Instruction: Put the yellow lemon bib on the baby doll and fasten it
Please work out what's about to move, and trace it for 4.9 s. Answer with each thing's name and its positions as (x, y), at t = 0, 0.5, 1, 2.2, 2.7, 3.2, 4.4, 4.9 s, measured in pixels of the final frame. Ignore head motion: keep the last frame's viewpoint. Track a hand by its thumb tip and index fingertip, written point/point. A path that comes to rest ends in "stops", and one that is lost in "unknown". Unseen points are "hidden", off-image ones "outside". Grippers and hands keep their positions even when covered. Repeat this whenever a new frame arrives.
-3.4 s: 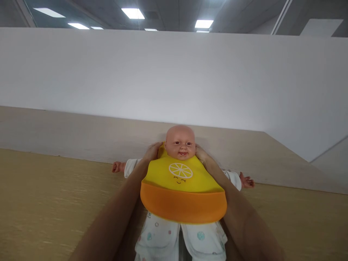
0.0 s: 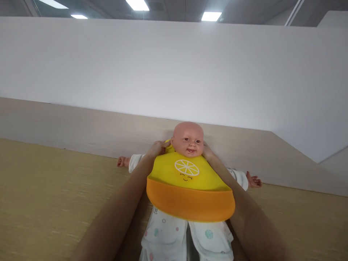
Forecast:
yellow lemon bib with orange pocket: (189, 183) (190, 184) (190, 184) (190, 185) (189, 185) (187, 185) (183, 176) (184, 180)
baby doll in white pajamas: (188, 209) (189, 209) (189, 209) (189, 210) (189, 210) (187, 210) (184, 215) (187, 218)
left hand: (174, 144)/(175, 145) (171, 142)/(176, 142) (174, 143)/(173, 147) (172, 147)/(168, 148) (170, 144)/(167, 145) (170, 145)/(174, 138) (171, 147)/(169, 150) (167, 163)/(169, 161)

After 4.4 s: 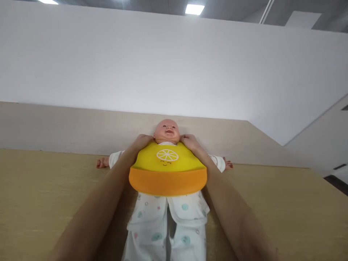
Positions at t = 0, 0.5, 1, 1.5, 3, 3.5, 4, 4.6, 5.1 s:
left hand: (155, 141)/(154, 144) (148, 153)/(151, 153) (148, 149)/(150, 148) (125, 165)/(131, 160) (119, 160)/(124, 155) (124, 163)/(126, 155) (119, 170)/(126, 158) (117, 169)/(123, 156) (120, 168)/(123, 158)
right hand: (181, 142)/(177, 143) (189, 157)/(184, 154) (189, 151)/(185, 150) (201, 161)/(198, 160) (202, 167)/(200, 164) (201, 167)/(199, 163) (201, 162)/(200, 160) (221, 164)/(215, 159) (214, 163)/(211, 158)

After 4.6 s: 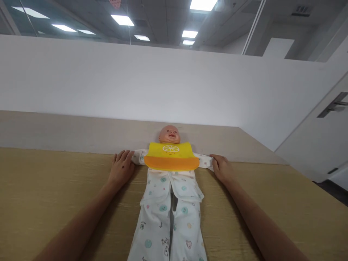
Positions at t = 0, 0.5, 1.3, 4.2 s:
yellow lemon bib with orange pocket: (171, 156) (171, 156) (170, 158) (174, 252)
baby doll in white pajamas: (171, 179) (171, 179) (171, 179) (172, 257)
left hand: (130, 163)/(134, 153) (133, 162)/(135, 155) (156, 135)/(158, 138) (164, 187)/(167, 174)

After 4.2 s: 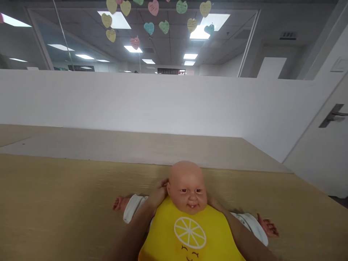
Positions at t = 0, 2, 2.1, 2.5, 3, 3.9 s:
baby doll in white pajamas: (189, 243) (190, 250) stops
left hand: (178, 189)/(179, 178) (170, 191)/(176, 179) (170, 189)/(174, 177) (167, 191)/(174, 177) (167, 190)/(172, 178) (173, 183)/(170, 166)

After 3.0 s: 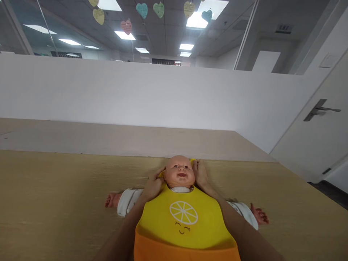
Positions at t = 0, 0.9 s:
left hand: (163, 180)/(168, 169) (169, 173)/(165, 157)
right hand: (195, 160)/(195, 165) (172, 170)/(171, 173)

